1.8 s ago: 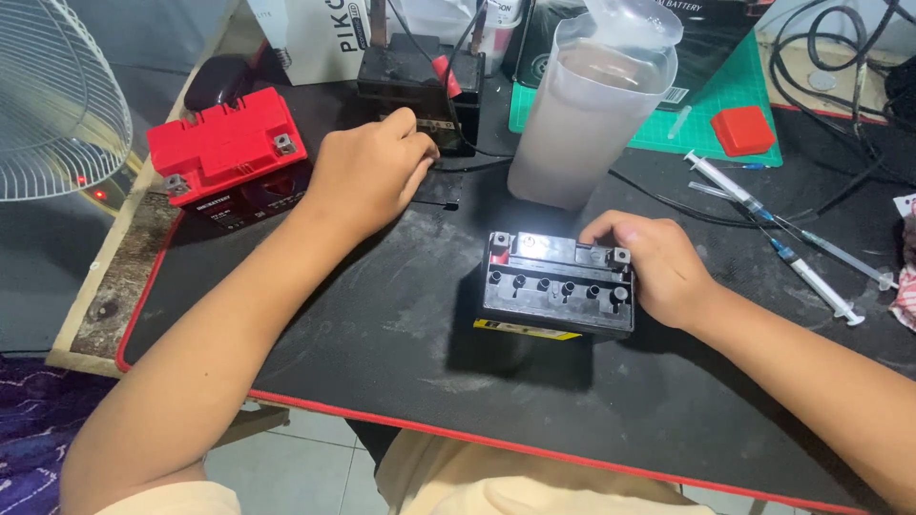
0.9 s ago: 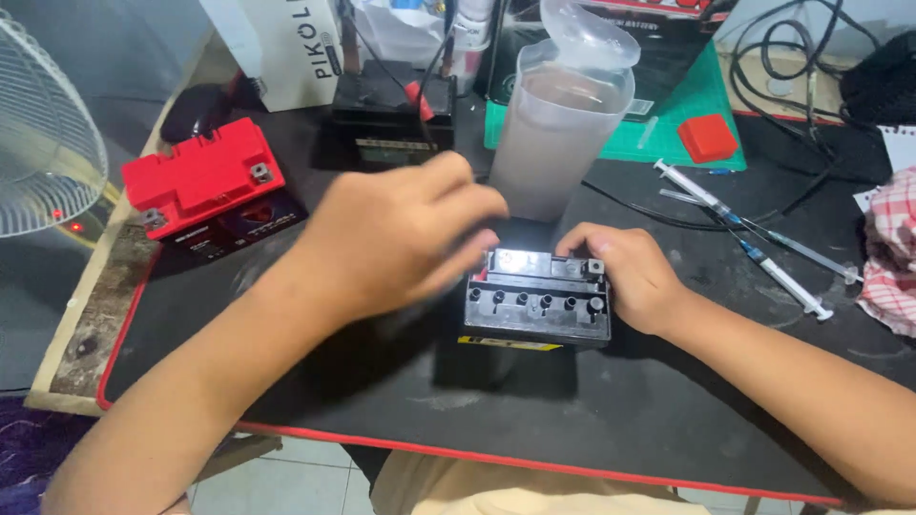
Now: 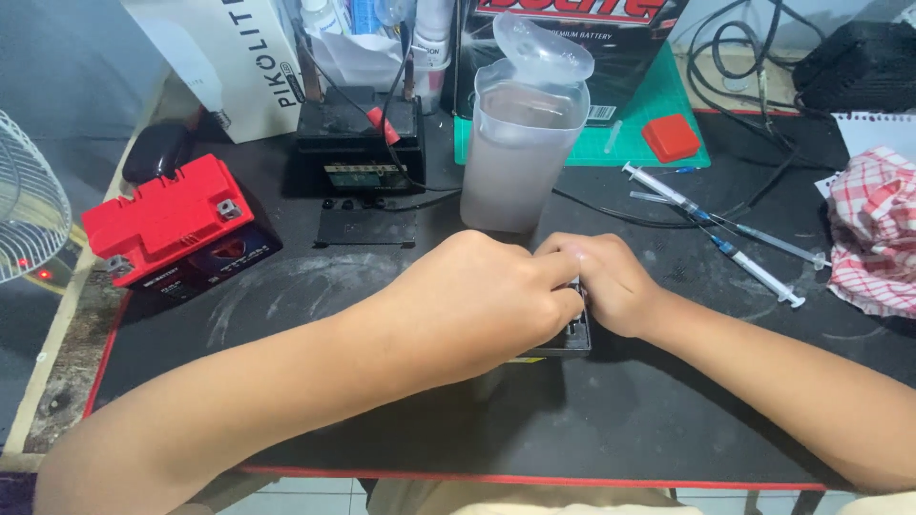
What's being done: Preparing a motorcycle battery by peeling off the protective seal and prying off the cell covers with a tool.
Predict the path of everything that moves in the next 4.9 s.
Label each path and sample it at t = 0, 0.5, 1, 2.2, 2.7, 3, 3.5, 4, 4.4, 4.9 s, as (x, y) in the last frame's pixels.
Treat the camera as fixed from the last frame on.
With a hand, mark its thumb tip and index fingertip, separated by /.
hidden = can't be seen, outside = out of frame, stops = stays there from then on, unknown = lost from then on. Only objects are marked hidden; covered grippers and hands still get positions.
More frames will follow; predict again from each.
left hand: (526, 296)/(528, 320) (543, 286)/(563, 309) (556, 295)/(557, 305) (551, 304)/(549, 313) (572, 310)/(559, 305) (582, 313)/(555, 302) (575, 309)/(562, 303) (542, 310)/(548, 313) (571, 305)/(557, 309) (564, 308)/(566, 302)
right hand: (566, 247)/(540, 281) (566, 278)/(552, 282) (579, 277)/(575, 288) (563, 252)/(561, 286) (566, 251)/(568, 287) (569, 265)/(566, 287) (566, 254)/(563, 285) (564, 247)/(537, 280) (569, 249)/(551, 287) (568, 251)/(570, 295)

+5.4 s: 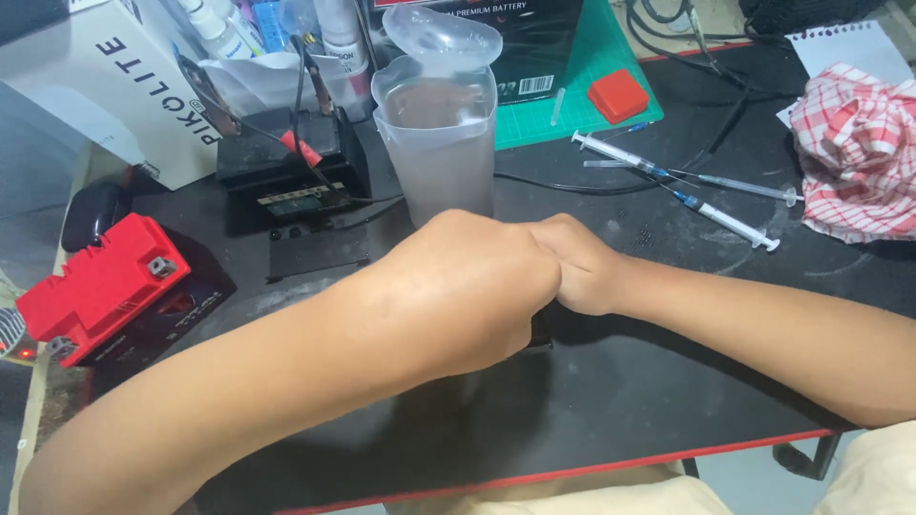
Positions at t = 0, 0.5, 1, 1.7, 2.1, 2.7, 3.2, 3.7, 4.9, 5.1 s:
left hand: (496, 303)/(487, 325) (480, 294)/(478, 302) (403, 249)/(443, 236) (319, 228)/(334, 222) (323, 223)/(332, 221) (344, 224)/(340, 207) (350, 216)/(343, 209) (352, 218)/(343, 209) (251, 242)/(260, 249) (250, 237)/(262, 245)
right hand: (520, 244)/(533, 274) (536, 257)/(528, 279) (517, 235)/(494, 264) stops

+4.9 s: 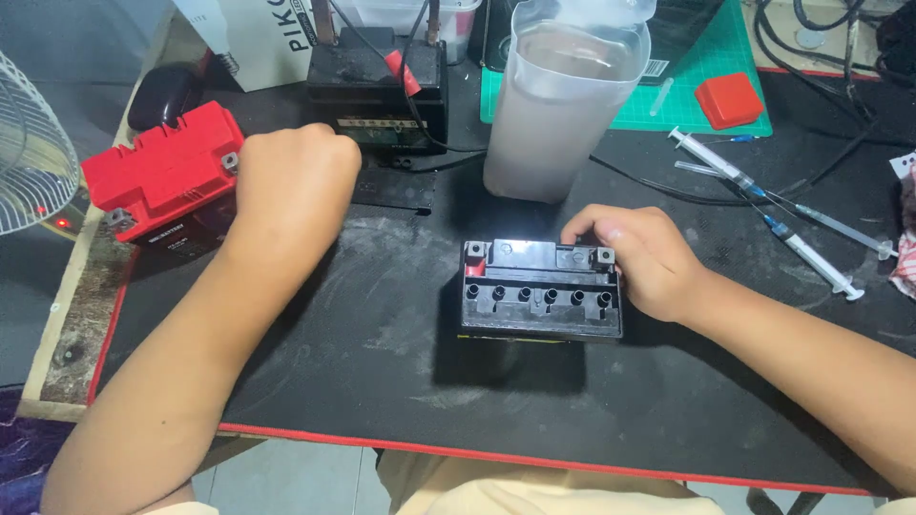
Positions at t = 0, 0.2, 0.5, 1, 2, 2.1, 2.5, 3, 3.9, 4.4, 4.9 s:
left hand: (315, 169)/(323, 178) (316, 164)/(327, 175) (330, 155)/(334, 172) (363, 180)/(356, 172) (412, 203)/(390, 202) (463, 223)/(431, 213) (398, 209)/(393, 210) (396, 207)/(374, 190) (303, 175)/(334, 173) (370, 158)/(346, 174) (363, 155)/(345, 179)
right hand: (601, 218)/(564, 253) (602, 219)/(563, 252) (602, 218)/(562, 253) (601, 218)/(561, 253) (638, 254)/(597, 245) (622, 319)/(593, 264) (548, 349)/(537, 309) (558, 345)/(530, 314) (552, 335)/(535, 314) stops

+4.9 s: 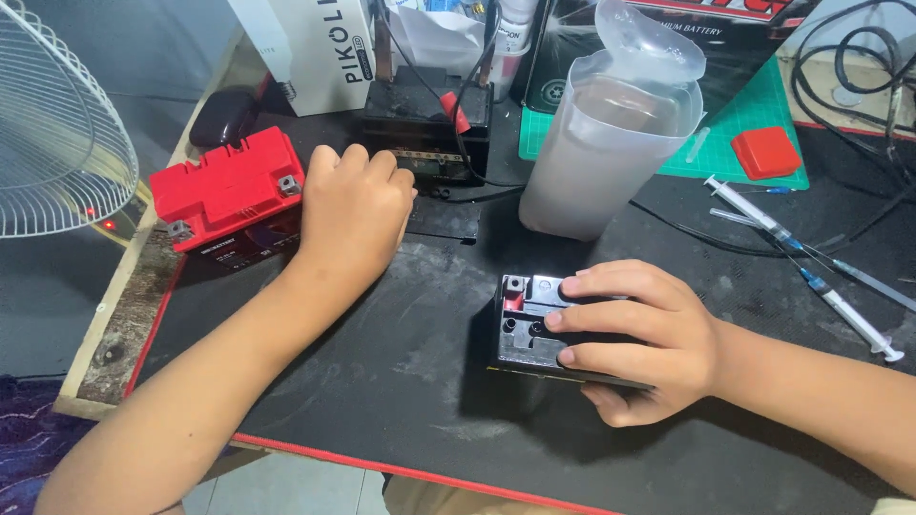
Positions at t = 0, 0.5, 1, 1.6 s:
left hand: (405, 184)/(387, 206) (354, 196)/(374, 212) (393, 170)/(376, 210) (365, 175)/(360, 197)

